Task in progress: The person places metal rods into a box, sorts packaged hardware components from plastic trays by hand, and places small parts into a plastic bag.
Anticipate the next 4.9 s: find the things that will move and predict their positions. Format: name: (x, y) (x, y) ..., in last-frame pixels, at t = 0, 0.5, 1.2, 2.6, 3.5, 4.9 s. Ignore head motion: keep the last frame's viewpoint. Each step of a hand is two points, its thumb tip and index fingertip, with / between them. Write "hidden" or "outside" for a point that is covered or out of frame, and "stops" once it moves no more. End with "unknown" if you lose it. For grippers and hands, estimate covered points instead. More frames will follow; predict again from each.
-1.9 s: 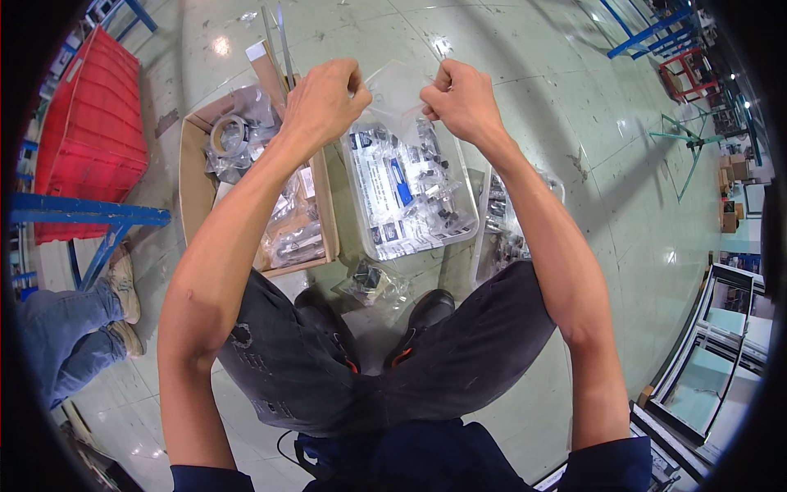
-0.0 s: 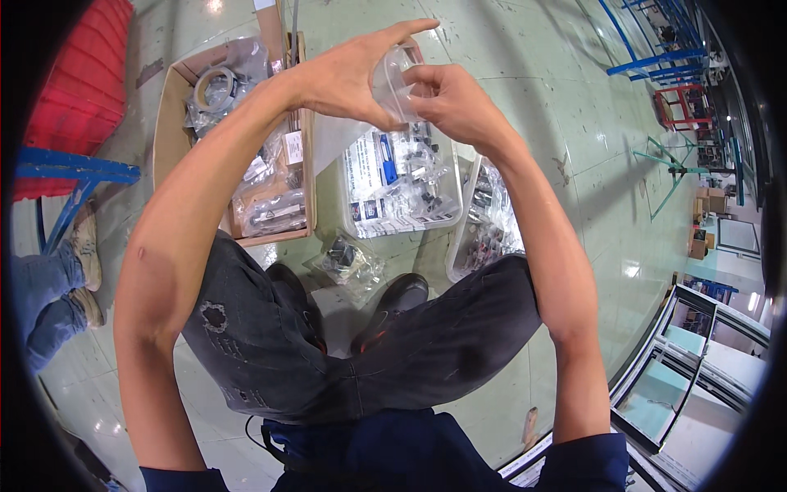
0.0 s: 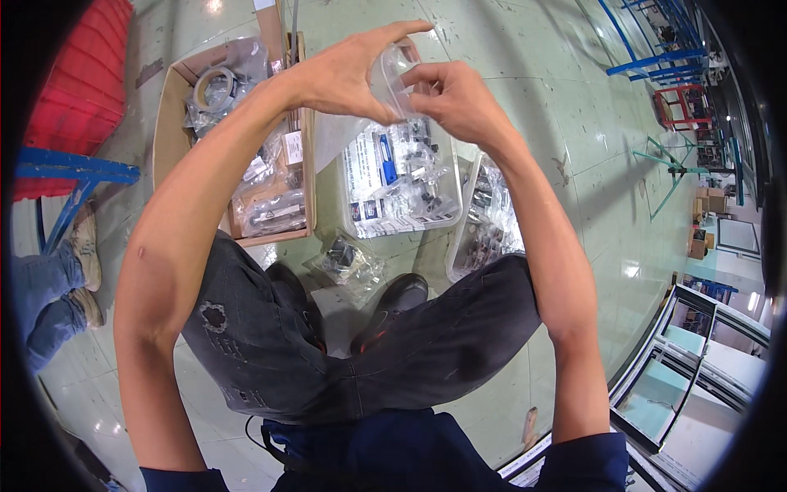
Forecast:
clear zip bag with blue writing: (366, 108) (337, 85) (354, 133) (360, 60) (353, 83) (354, 92)
small packet of black parts: (425, 165) (419, 151) (451, 128) hidden hidden hidden
small packet of black parts: (432, 200) (432, 200) (432, 200) (410, 203) (414, 181) hidden
left hand: (391, 121)/(434, 27) (367, 86)/(353, 43) (373, 144)/(395, 84) (391, 42)/outside (384, 68)/outside (385, 71)/outside
right hand: (408, 98)/(401, 90) (419, 182)/(412, 148) (454, 129)/(452, 126) (430, 205)/(406, 197) (427, 184)/(424, 172) (412, 181)/(401, 172)

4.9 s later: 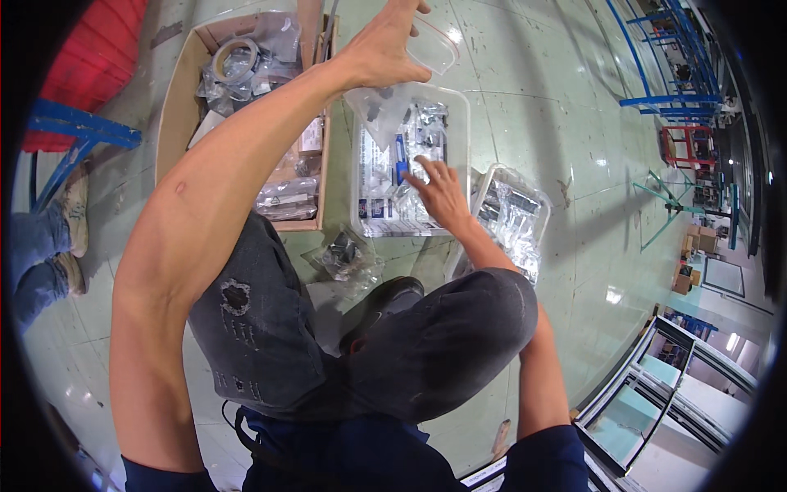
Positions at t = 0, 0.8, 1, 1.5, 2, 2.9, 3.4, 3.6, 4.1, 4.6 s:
clear zip bag with blue writing: (400, 86) (400, 73) (396, 94) (424, 106) (406, 51) (421, 57) (411, 92) (411, 86) (407, 48) (404, 75)
small packet of black parts: (414, 192) (448, 146) (496, 98) (450, 73) hidden hidden hidden hidden hidden hidden
small packet of black parts: hidden hidden hidden hidden (444, 118) (443, 118) (458, 50) (423, 44) hidden hidden
small packet of black parts: hidden hidden hidden hidden hidden hidden (459, 108) (459, 108) (420, 114) (449, 98)
left hand: (434, 71)/outside (418, 65)/outside (420, 83)/outside (453, 95)/outside (424, 32)/outside (428, 61)/outside (428, 88)/outside (431, 74)/outside (415, 48)/outside (415, 67)/outside
right hand: (431, 185)/(421, 174) (449, 154)/(449, 144) (502, 98)/(495, 94) (449, 73)/(453, 67) (454, 110)/(458, 91) (450, 118)/(453, 112) (472, 46)/(472, 37) (438, 48)/(442, 41) (435, 120)/(426, 107) (455, 99)/(453, 98)

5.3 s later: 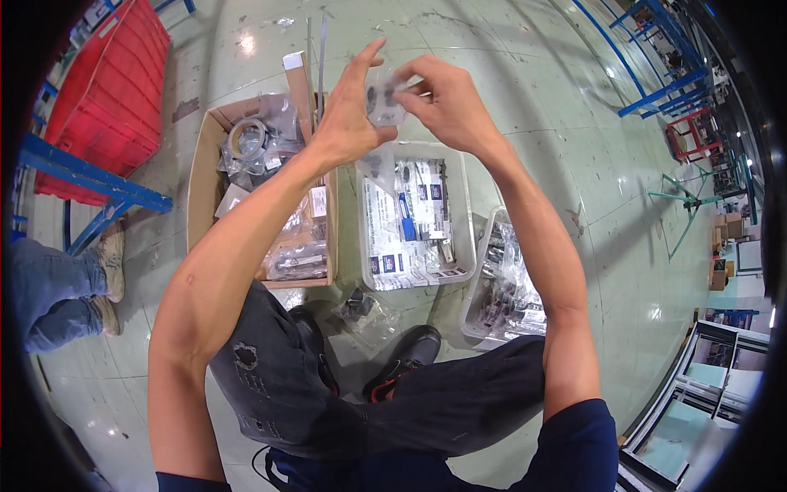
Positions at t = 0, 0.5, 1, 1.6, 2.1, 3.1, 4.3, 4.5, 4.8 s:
clear zip bag with blue writing: (381, 128) (357, 136) (356, 130) (366, 142) (325, 144) (394, 156) (334, 97) (348, 93) (358, 106)
small packet of black parts: (387, 166) (387, 166) (376, 168) (435, 103) hidden hidden hidden hidden hidden
empty clear plastic wrappers: hidden hidden hidden (427, 229) (427, 229) (427, 229) (422, 216) (437, 212) (405, 241)
left hand: (390, 128)/(381, 39) (363, 116)/(364, 86) (356, 115)/(344, 87) (345, 122)/(350, 115) (346, 127)/(350, 128) (399, 125)/(397, 122) (317, 57)/(311, 45) (315, 63)/(319, 59) (352, 88)/(345, 77)
right hand: (400, 96)/(394, 78) (410, 83)/(400, 79) (381, 175)/(385, 163) (424, 99)/(428, 93) (349, 145)/(352, 137) (388, 190)/(386, 157) (423, 217)/(422, 203) (432, 208)/(436, 209) (397, 243)/(401, 239)

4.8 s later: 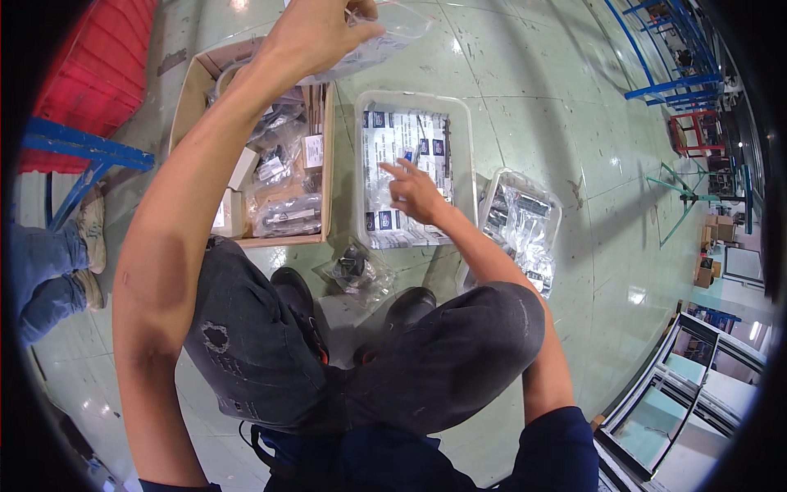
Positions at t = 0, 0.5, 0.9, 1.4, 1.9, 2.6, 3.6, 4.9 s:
clear zip bag with blue writing: (375, 43) (353, 61) (358, 60) (354, 52) (349, 43) (502, 52) (425, 141) (382, 48)
empty clear plastic wrappers: (406, 197) (426, 197) (418, 213) (390, 214) (398, 185) (414, 196) (116, 105) hidden
left hand: (371, 22)/(363, 11) (362, 12)/(347, 8) (366, 16)/(351, 15) outside outside (485, 27)/(487, 4) (444, 97)/(432, 104) outside
right hand: (396, 199)/(401, 195) (423, 210)/(421, 186) (427, 217)/(421, 213) (390, 216)/(387, 213) (396, 188)/(397, 183) (425, 184)/(415, 192) (152, 105)/(166, 98) (456, 47)/(448, 44)

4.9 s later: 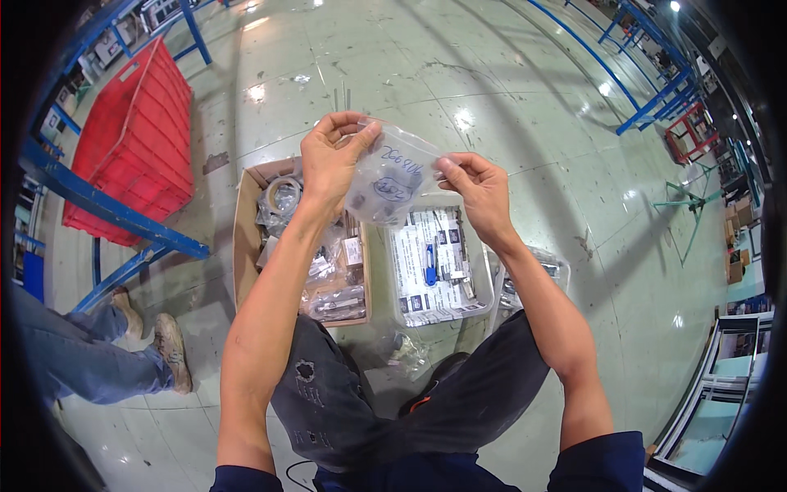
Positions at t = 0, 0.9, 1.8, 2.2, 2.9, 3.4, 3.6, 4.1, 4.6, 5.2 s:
clear zip bag with blue writing: (391, 176) (409, 232) (404, 222) (415, 202) (406, 192) (252, 156) (235, 175) (239, 183) (249, 198) (249, 198)
silver metal handle piece: (465, 285) (465, 285) (465, 285) (465, 285) (465, 285) (465, 285) (465, 285) (465, 285) (463, 275) (476, 252)
left hand: (374, 127)/(363, 118) (416, 198)/(411, 188) (419, 191)/(427, 157) (423, 170)/(422, 129) (369, 161)/(353, 146) (211, 123)/(219, 127) (200, 159)/(202, 164) (233, 198)/(213, 208) (263, 203)/(267, 207) (363, 167)/(368, 167)
right hand: (441, 165)/(436, 162) (428, 194)/(433, 197) (437, 188)/(443, 190) (469, 167)/(474, 169) (457, 165)/(459, 164) (433, 163)/(433, 163) (436, 172)/(438, 172) (467, 183)/(476, 192) (467, 282)/(462, 262) (473, 252)/(472, 246)

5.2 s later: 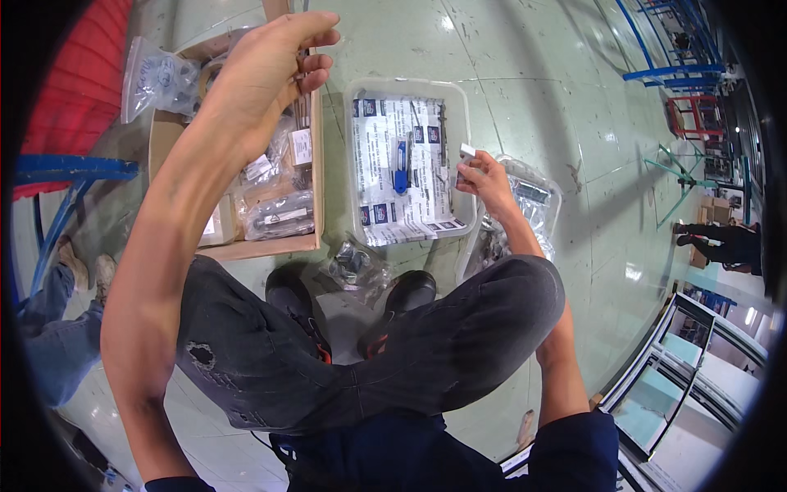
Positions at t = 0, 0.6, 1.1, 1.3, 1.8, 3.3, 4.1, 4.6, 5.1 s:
silver metal handle piece: (467, 165) (297, 102) (260, 138) (260, 130) hidden hidden hidden hidden hidden
left hand: (334, 22)/(341, 27) outside (126, 17)/(130, 14) (119, 23)/(123, 19) (117, 23)/(122, 17) outside outside outside outside
right hand: (461, 164)/(459, 156) (296, 111)/(298, 102) (251, 138)/(257, 118) (256, 129)/(268, 100) (190, 128)/(209, 109) (428, 193)/(435, 185) (434, 174)/(437, 174) (383, 286)/(377, 267) (389, 282)/(383, 274)

